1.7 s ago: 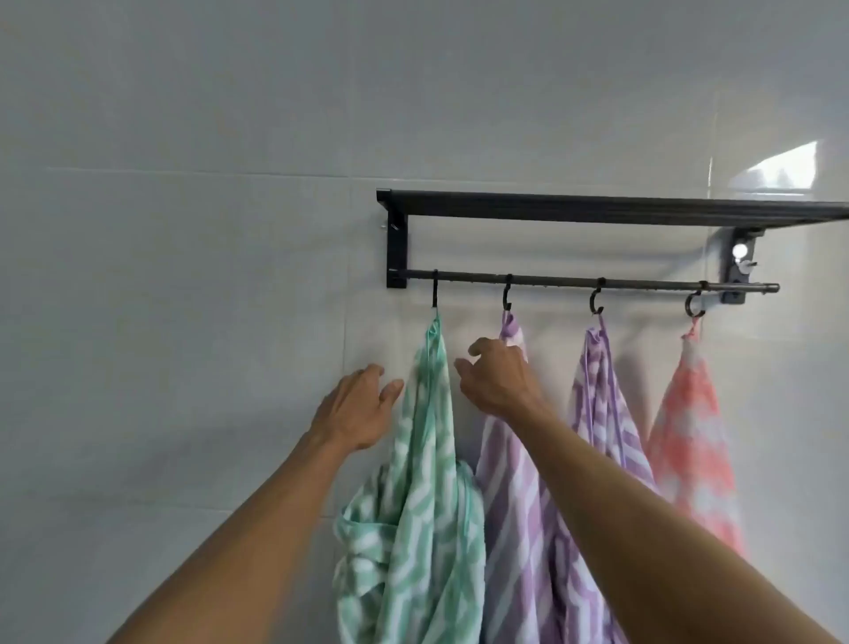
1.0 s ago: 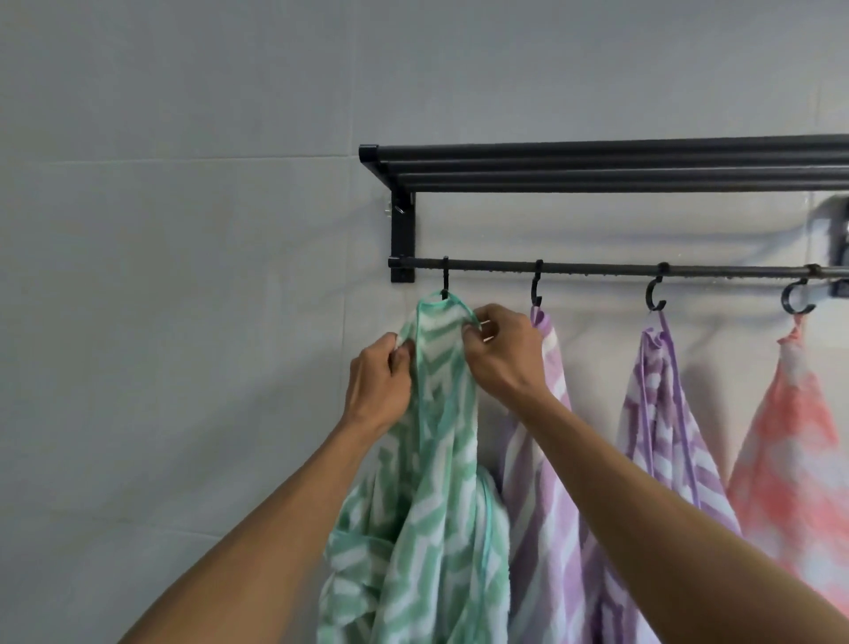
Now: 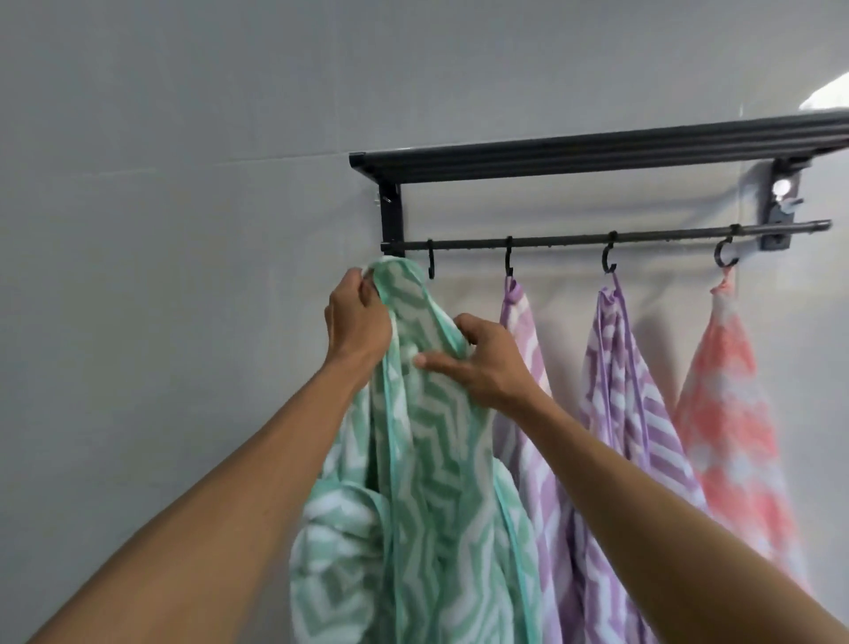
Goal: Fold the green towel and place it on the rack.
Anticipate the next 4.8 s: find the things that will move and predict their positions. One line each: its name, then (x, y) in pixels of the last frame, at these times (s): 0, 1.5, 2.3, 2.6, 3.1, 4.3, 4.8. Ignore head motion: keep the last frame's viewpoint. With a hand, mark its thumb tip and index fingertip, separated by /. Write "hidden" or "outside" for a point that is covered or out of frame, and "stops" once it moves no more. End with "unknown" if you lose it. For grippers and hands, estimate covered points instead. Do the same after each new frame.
green chevron towel: (422, 485) outside outside outside outside outside outside
left hand: (359, 285)/(373, 300) (485, 503)/(492, 533) (807, 539)/(827, 580) (563, 437)/(587, 508) (725, 616)/(718, 623) (802, 583)/(716, 464) (582, 457)/(582, 487)
right hand: (415, 361)/(440, 353) (752, 632)/(748, 625) outside/(812, 529) outside (712, 569)/(713, 568) outside outside

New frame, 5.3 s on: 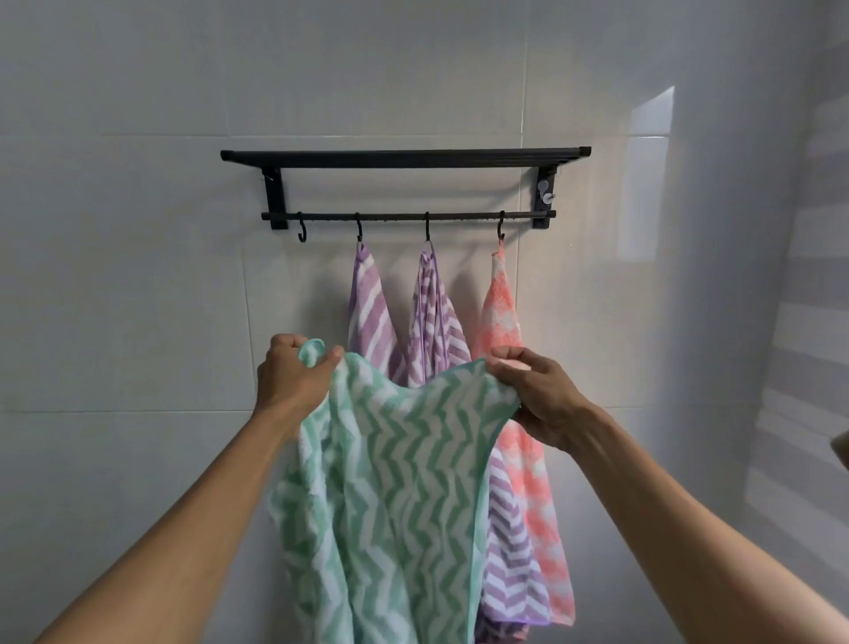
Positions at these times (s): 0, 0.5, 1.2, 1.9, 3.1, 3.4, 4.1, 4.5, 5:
green chevron towel: (391, 498) (380, 513) (440, 506) (364, 482) (354, 468) (361, 468) (331, 466) (322, 452) (308, 480)
left hand: (339, 343)/(310, 347) (345, 365)/(343, 373) (382, 356)/(405, 367) (239, 349)/(256, 358) (181, 311)/(197, 316) (188, 299)/(203, 302) (159, 289)/(167, 288) (129, 264)/(146, 265) (163, 315)/(165, 321)
right hand: (485, 365)/(487, 366) (423, 372)/(426, 376) (381, 344)/(391, 358) (472, 440)/(484, 436) (503, 310)/(492, 315) (502, 318)/(492, 321) (482, 304)/(476, 300) (475, 271)/(471, 266) (435, 338)/(446, 317)

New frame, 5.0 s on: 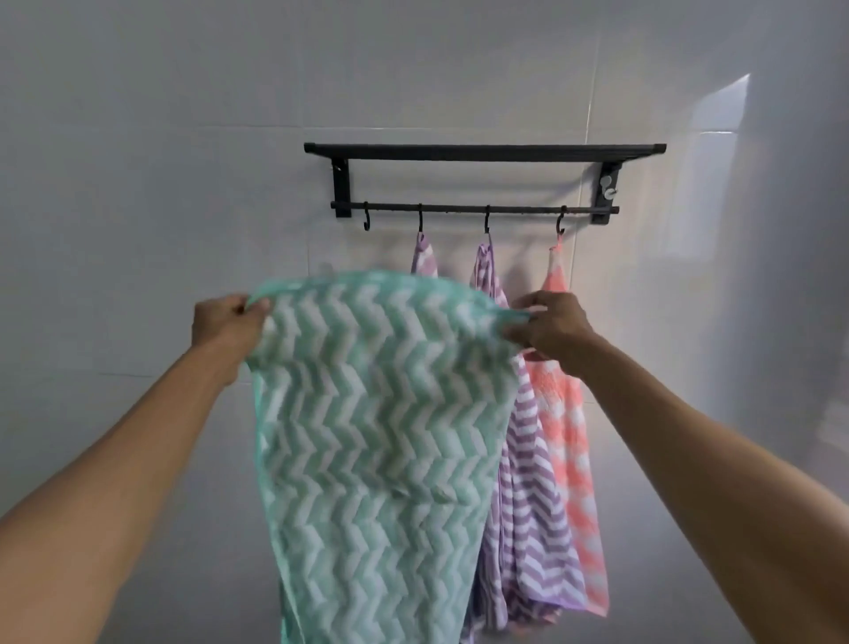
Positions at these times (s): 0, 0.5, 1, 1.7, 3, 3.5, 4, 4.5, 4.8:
green chevron towel: (382, 451) (386, 469) (382, 486) (393, 472) (402, 514) (403, 549) (408, 555) (423, 556) (416, 564)
left hand: (259, 294)/(259, 300) (232, 271)/(232, 279) (227, 287)/(226, 293) (282, 316)/(283, 333) (302, 432)/(317, 427) (300, 449)/(302, 466) (310, 431)/(315, 436) (297, 443)/(305, 446) (288, 407)/(258, 403)
right hand: (503, 329)/(513, 309) (522, 276)/(527, 277) (509, 286)/(507, 290) (488, 315)/(496, 330) (506, 377)/(490, 387) (498, 493)/(490, 487) (513, 443)/(496, 448) (523, 435)/(512, 450) (527, 404)/(521, 417)

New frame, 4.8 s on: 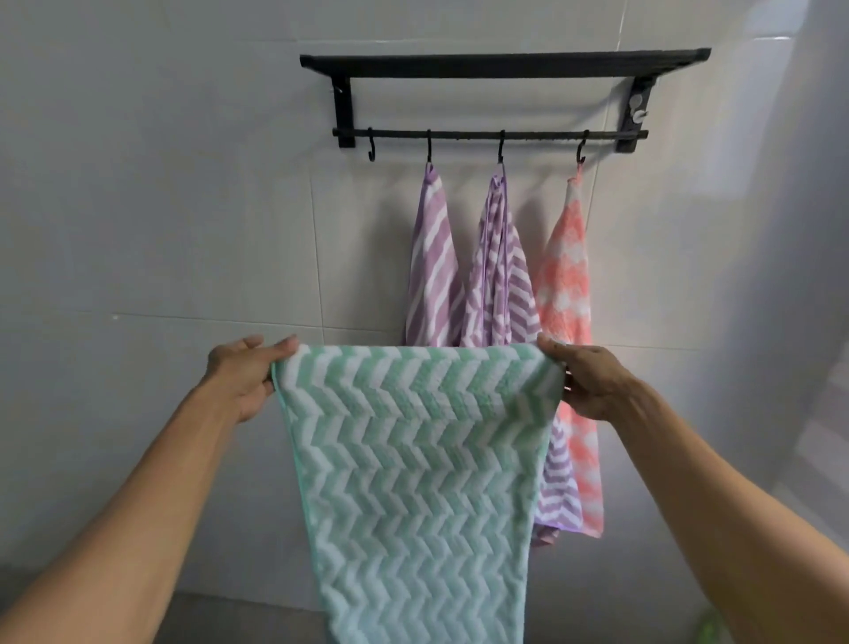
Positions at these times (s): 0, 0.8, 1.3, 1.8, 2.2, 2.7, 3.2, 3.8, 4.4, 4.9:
green chevron towel: (422, 485) (428, 480) (417, 487) (409, 493) (407, 489) (416, 475) (402, 489) (403, 505) (390, 475) (390, 458)
left hand: (296, 339)/(266, 337) (307, 321)/(289, 317) (314, 350)/(302, 331) (296, 371)/(295, 352) (293, 364)/(288, 348) (328, 382)/(324, 385) (290, 334)/(287, 354) (304, 398)/(304, 408) (290, 367)/(281, 373) (281, 349)/(254, 327)
right hand: (535, 338)/(529, 352) (540, 309)/(559, 318) (530, 339)/(527, 328) (534, 366)/(532, 347) (529, 354)/(533, 349) (526, 402)/(527, 407) (506, 398)/(504, 422) (505, 380)/(502, 399) (495, 348)/(490, 364) (496, 342)/(496, 333)

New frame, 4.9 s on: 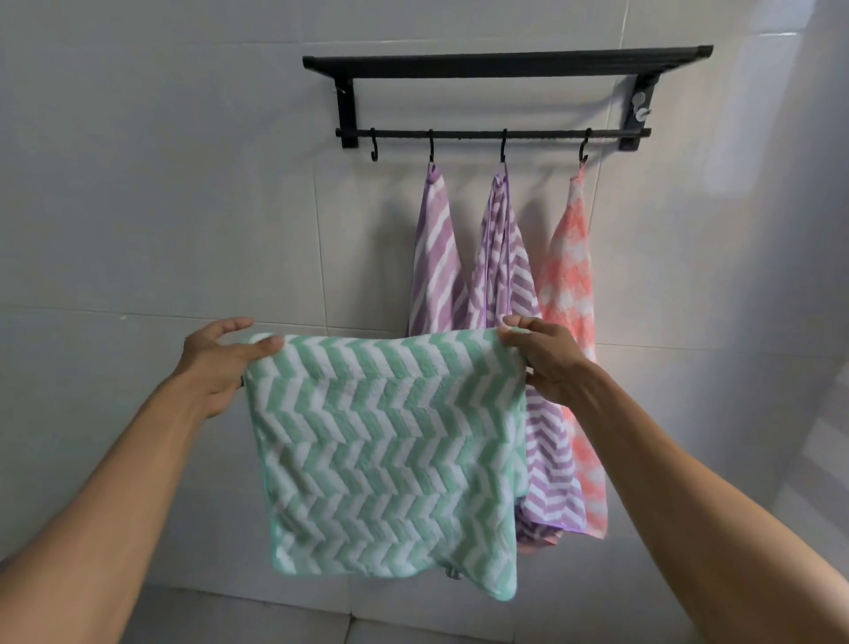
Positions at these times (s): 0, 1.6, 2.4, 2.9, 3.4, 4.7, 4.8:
green chevron towel: (391, 454) (389, 463) (381, 341) (374, 370) (368, 400) (405, 386) (404, 377)
left hand: (285, 346)/(258, 325) (295, 427)/(300, 421) (232, 286)/(242, 300) unknown
right hand: (497, 340)/(498, 331) (489, 411)/(472, 413) (517, 298)/(517, 282) unknown

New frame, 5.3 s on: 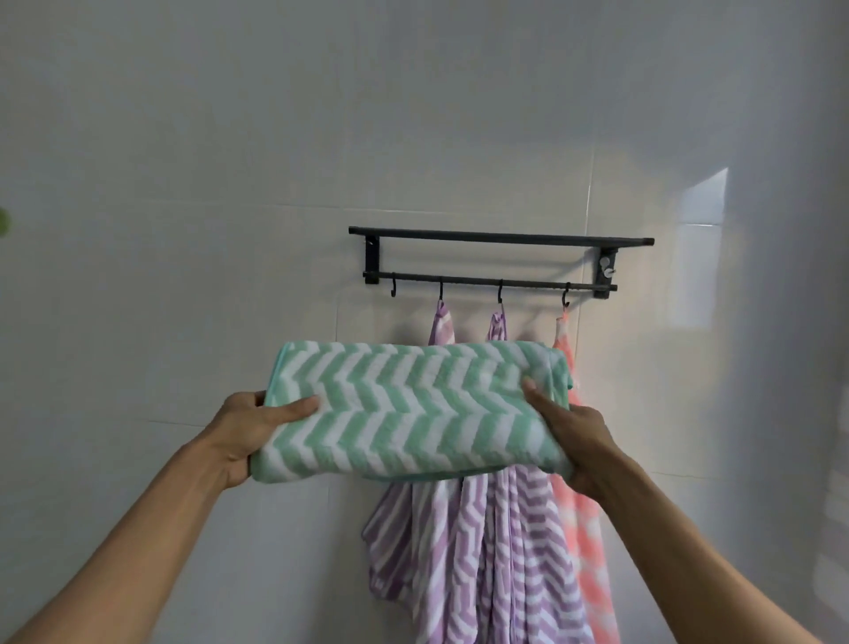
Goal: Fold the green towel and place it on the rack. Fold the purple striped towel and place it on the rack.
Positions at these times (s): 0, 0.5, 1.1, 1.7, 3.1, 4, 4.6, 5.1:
green chevron towel: (414, 412) (389, 238) (399, 188) (404, 202) stops
purple diagonally striped towel: (427, 518) (427, 518) (427, 518) (427, 518) (427, 518) (427, 518) (427, 518) (454, 365)
left hand: (321, 406)/(315, 404) (280, 219)/(280, 218) (321, 166)/(305, 180) (323, 206)/(326, 208) (331, 164)/(317, 173) (405, 284)/(403, 298) (434, 349)/(434, 353) (410, 316)/(415, 318)
right hand: (519, 387)/(521, 402) (468, 237)/(468, 238) (470, 185)/(472, 192) (482, 204)/(470, 215) (470, 183)/(479, 194) (466, 291)/(460, 294) (450, 332)/(453, 324) (448, 307)/(453, 310)

